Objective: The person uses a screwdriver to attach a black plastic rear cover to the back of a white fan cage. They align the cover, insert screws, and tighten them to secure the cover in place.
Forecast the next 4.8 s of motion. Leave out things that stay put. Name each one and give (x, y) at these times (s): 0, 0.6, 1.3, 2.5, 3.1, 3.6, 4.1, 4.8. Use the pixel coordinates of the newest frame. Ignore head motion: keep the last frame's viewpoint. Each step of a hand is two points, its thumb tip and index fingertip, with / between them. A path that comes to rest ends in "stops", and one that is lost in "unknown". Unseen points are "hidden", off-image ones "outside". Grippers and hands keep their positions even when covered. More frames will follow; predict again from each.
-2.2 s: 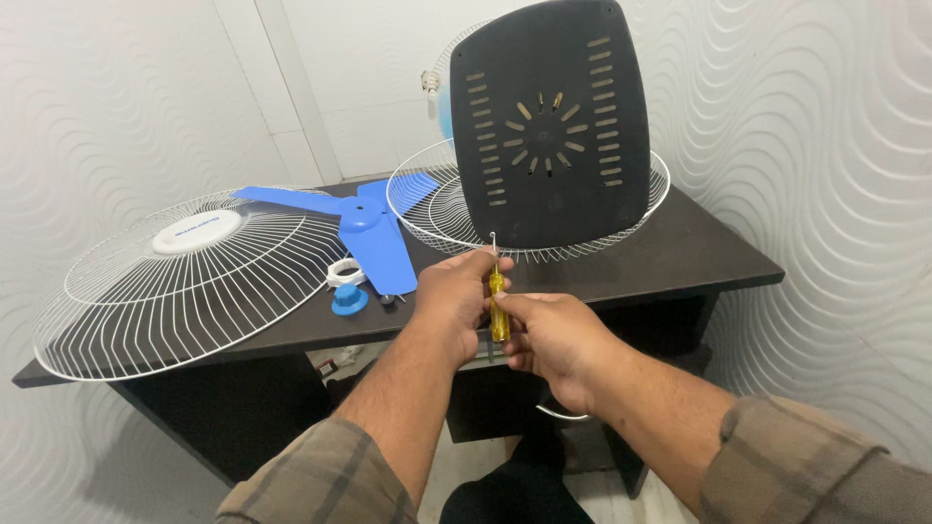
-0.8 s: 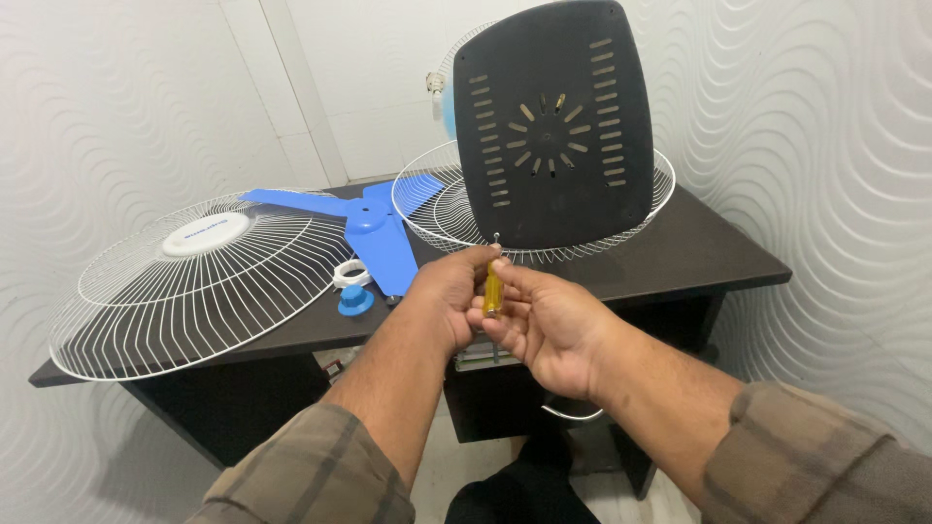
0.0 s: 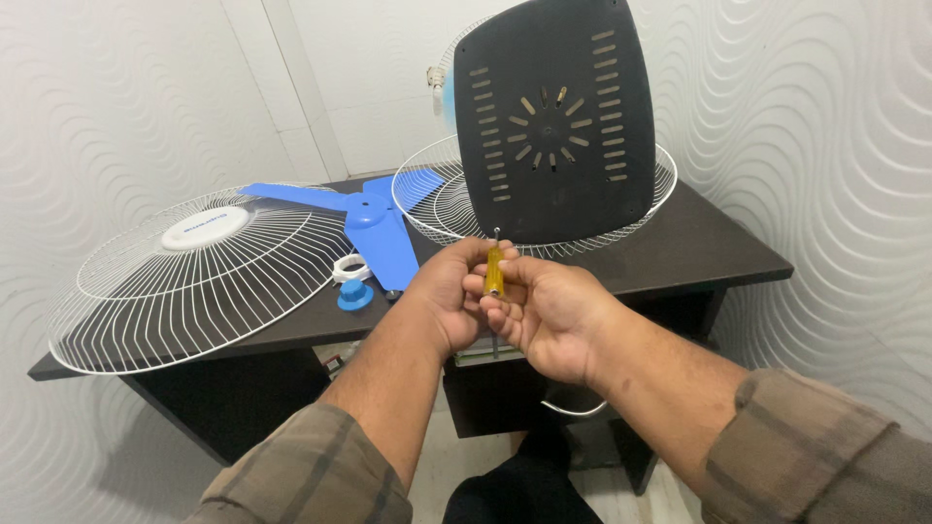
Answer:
left hand: (507, 232)/(512, 248) (492, 238)/(500, 265) (490, 242)/(501, 261) (466, 256)/(465, 221) (478, 263)/(474, 215) (482, 255)/(477, 210) (480, 255)/(486, 213) (483, 248)/(472, 215)
right hand: (506, 259)/(483, 268) (497, 271)/(482, 288) (512, 271)/(476, 288) (503, 264)/(478, 267) (501, 255)/(489, 272) (500, 257)/(478, 272) (502, 266)/(487, 286) (487, 260)/(499, 283)

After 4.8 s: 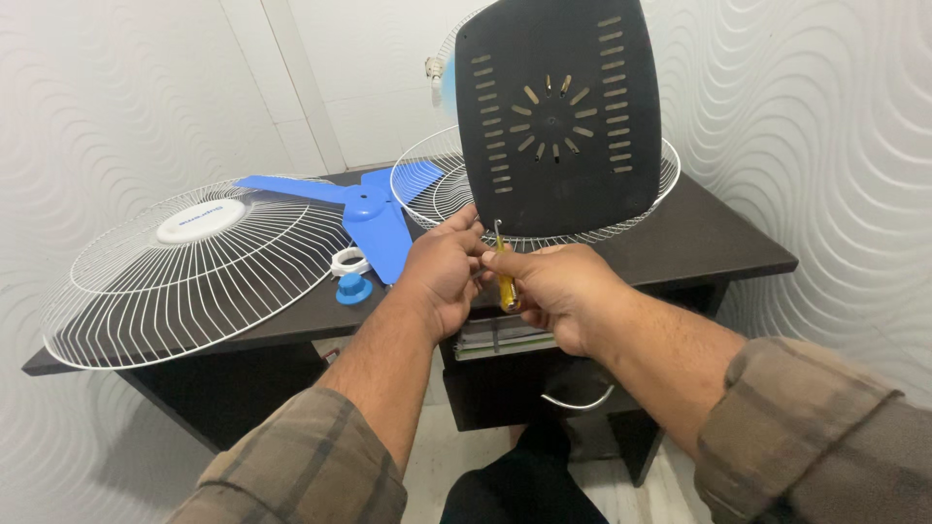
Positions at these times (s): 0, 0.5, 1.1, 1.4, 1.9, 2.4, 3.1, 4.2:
yellow-handled screwdriver: (504, 272) (513, 265) (514, 261) (513, 258) (515, 258) (510, 266) (512, 262) (538, 224)
right hand: (485, 254)/(498, 276) (499, 260)/(510, 266) (497, 256)/(508, 259) (497, 251)/(509, 257) (500, 254)/(508, 259) (499, 243)/(500, 260) (507, 237)/(502, 254) (519, 238)/(532, 220)

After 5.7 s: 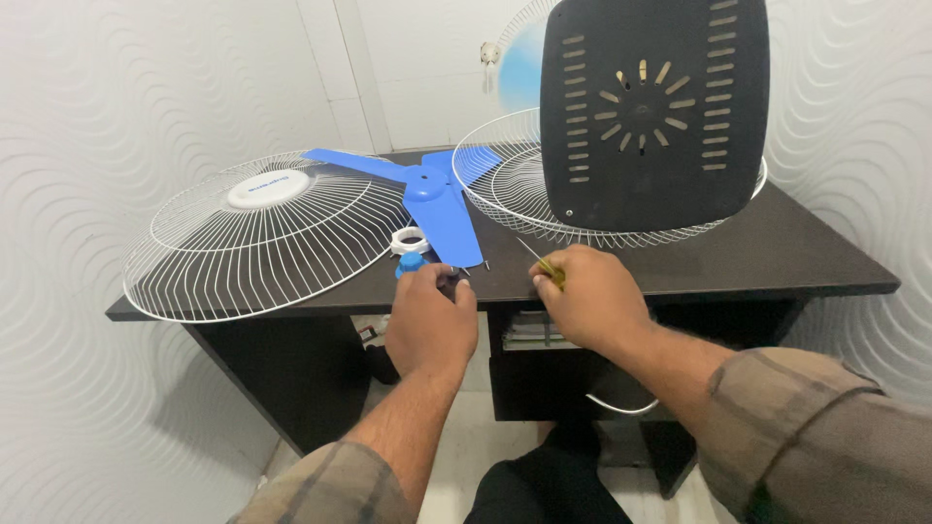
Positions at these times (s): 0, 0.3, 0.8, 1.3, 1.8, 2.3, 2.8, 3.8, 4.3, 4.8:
yellow-handled screwdriver: (548, 266) (524, 264) (508, 288) (511, 297) (543, 301) (561, 299) (564, 298) (707, 308) (726, 282) (718, 277)
small silver screw: (486, 265) (486, 265) hidden hidden hidden hidden hidden hidden (659, 279) (660, 259)
left hand: (465, 285)/(446, 275) (460, 287)/(447, 278) (464, 293)/(454, 291) (466, 291)/(455, 286) (511, 276)/(517, 265) (528, 278)/(529, 277) (534, 288)/(530, 280) (541, 289)/(536, 290) (651, 277)/(652, 286) (658, 266)/(660, 272)
right hand: (538, 281)/(539, 278) (521, 274)/(511, 261) (527, 316)/(485, 262) (537, 313)/(496, 264) (582, 322)/(517, 281) (596, 321)/(530, 275) (593, 322)/(538, 279) (705, 324)/(673, 279) (670, 272)/(667, 271) (667, 265)/(656, 266)

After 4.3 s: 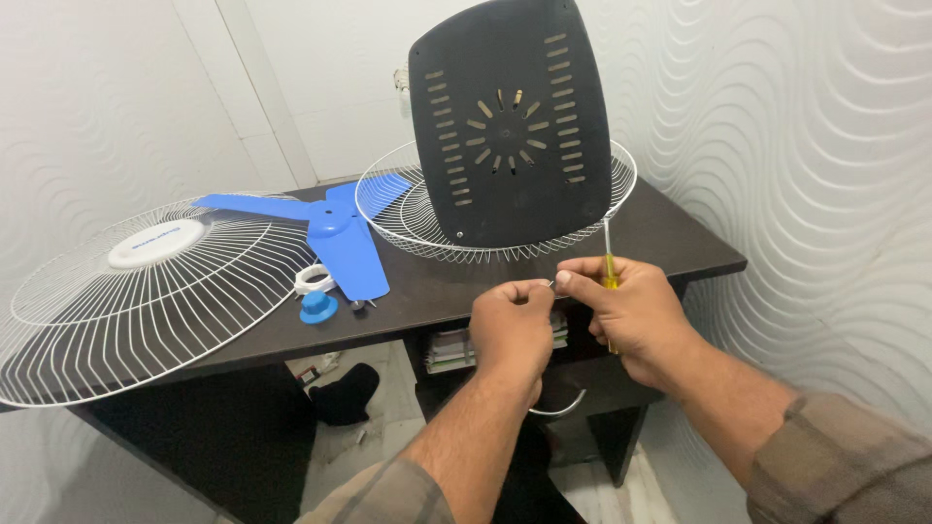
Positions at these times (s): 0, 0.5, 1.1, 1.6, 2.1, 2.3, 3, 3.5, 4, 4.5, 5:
yellow-handled screwdriver: (610, 279) (603, 276) (645, 241) (654, 226) (652, 221) (653, 221) (661, 214) (655, 220) (654, 225) (631, 261) (580, 278)
small silver screw: (553, 284) (551, 265) (591, 225) (602, 207) (602, 207) (603, 209) hidden hidden (594, 208) stops
left hand: (546, 284)/(550, 291) (548, 273)/(553, 277) (493, 275)/(433, 242) (490, 285)/(443, 224) (492, 285)/(444, 228) (493, 285)/(445, 224) (491, 286)/(441, 228) (492, 283)/(441, 227) (490, 283)/(436, 229) (495, 264)/(460, 236) (569, 269)/(571, 282)
right hand: (561, 277)/(561, 275) (558, 270)/(551, 272) (591, 232)/(596, 228) (600, 216)/(607, 211) (603, 211)/(606, 211) (605, 211)/(607, 213) (602, 209)/(621, 204) (596, 212)/(613, 213) (593, 217)/(611, 217) (617, 238)/(612, 242) (575, 238)/(567, 246)

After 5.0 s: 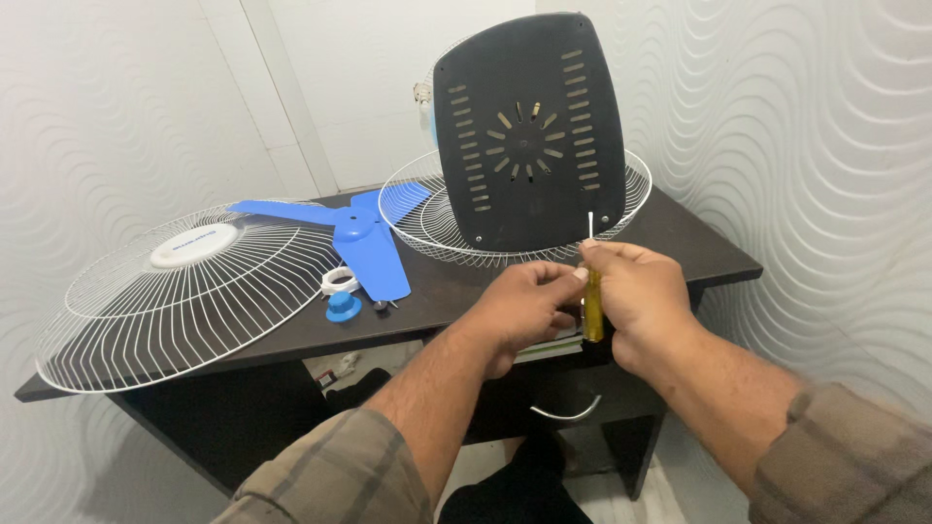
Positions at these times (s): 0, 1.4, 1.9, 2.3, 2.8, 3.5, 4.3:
yellow-handled screwdriver: (593, 285) (586, 279) (588, 268) (596, 256) (599, 267) stops
left hand: (582, 276)/(584, 289) (589, 271)/(601, 290) (591, 264)/(602, 281) (611, 262)/(614, 278) (597, 257)/(614, 275) (599, 243)/(604, 283) (601, 270)/(613, 287)
right hand: (588, 245)/(581, 253) (593, 238)/(593, 248) (599, 223)/(600, 237) (599, 223)/(600, 241) (606, 223)/(601, 235) (607, 224)/(608, 236) (613, 223)/(610, 237)

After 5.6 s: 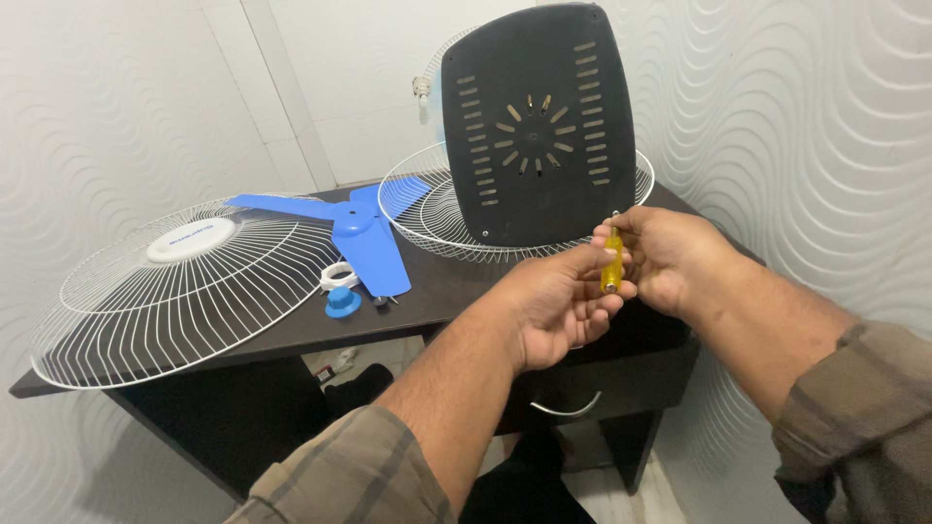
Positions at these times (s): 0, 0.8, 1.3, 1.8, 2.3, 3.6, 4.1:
left hand: (611, 248)/(623, 265) (587, 260)/(611, 279) (608, 256)/(616, 275) (600, 239)/(618, 275) (611, 249)/(622, 272) (606, 242)/(615, 268) (588, 244)/(620, 268)

